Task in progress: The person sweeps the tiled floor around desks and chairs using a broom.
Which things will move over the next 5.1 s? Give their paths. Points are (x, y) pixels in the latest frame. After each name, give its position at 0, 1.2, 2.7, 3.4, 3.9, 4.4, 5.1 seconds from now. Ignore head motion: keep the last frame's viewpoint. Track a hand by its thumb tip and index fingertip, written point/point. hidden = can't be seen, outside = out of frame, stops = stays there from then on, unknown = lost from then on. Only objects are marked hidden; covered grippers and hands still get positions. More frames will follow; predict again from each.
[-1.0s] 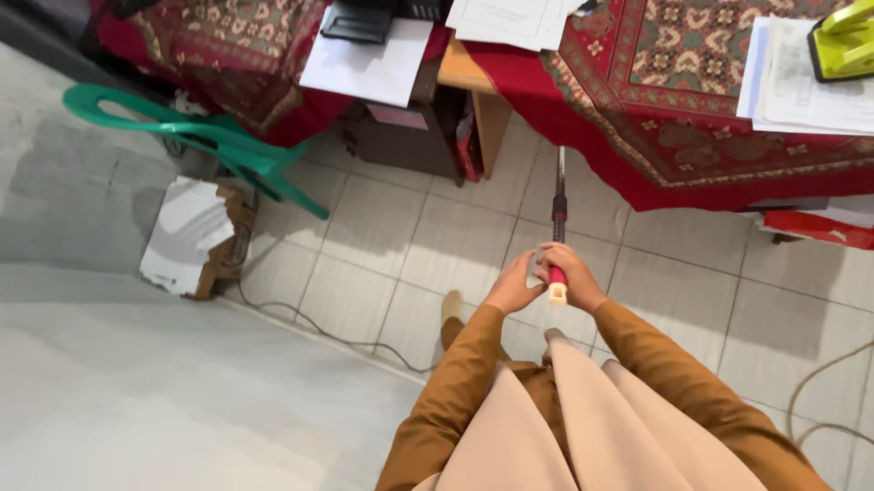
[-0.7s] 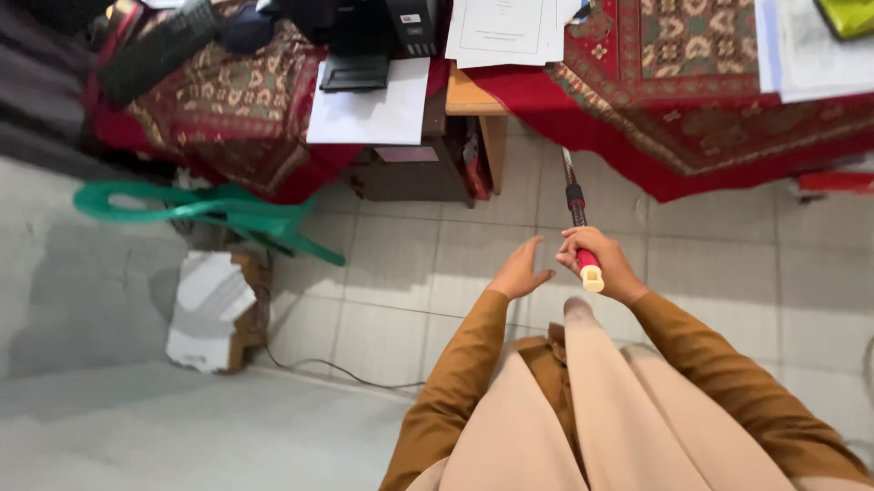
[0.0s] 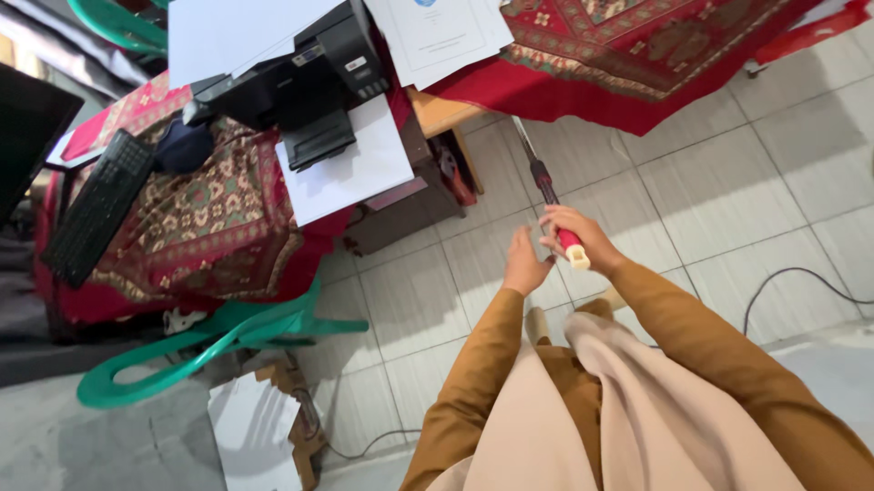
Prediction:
broom with red grip: (539, 173) (595, 229) (646, 132) (671, 137) (690, 163) (682, 200) (725, 215)
left hand: (555, 256)/(528, 224) (618, 265)/(608, 264) (614, 221)/(617, 176) (619, 214)/(624, 178) (631, 227)/(639, 182) (654, 248)/(674, 223) (668, 260)/(712, 236)
right hand: (548, 243)/(551, 232) (618, 317)/(634, 316) (635, 199)/(643, 198) (645, 211)/(658, 206) (649, 229)/(668, 228) (640, 256)/(660, 260) (672, 264)/(692, 267)

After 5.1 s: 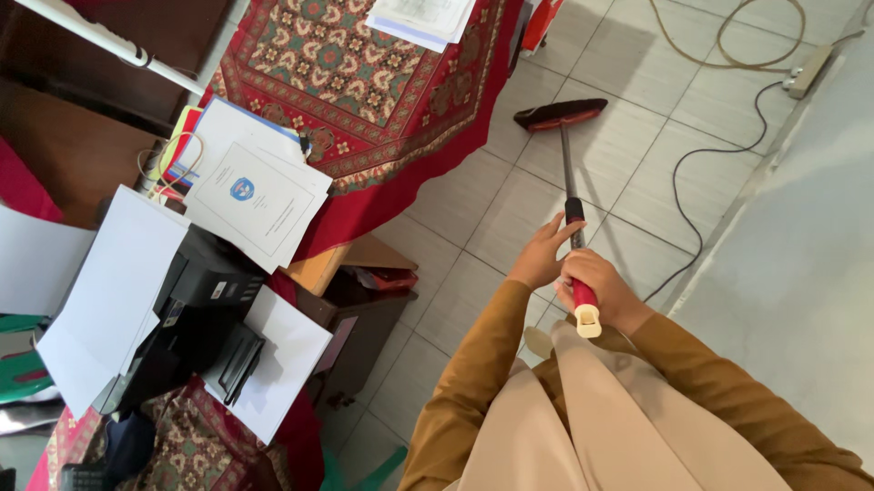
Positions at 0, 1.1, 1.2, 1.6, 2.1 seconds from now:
broom with red grip: (574, 210) (607, 110) (614, 108) (619, 107) (590, 143)
left hand: (570, 258)/(584, 222) (586, 199)/(574, 165) (592, 196)/(579, 165) (602, 189)/(589, 157) (593, 215)/(579, 167)
right hand: (560, 286)/(574, 283) (594, 185)/(609, 181) (610, 189)/(627, 184) (615, 167)/(632, 163) (599, 208)/(616, 205)

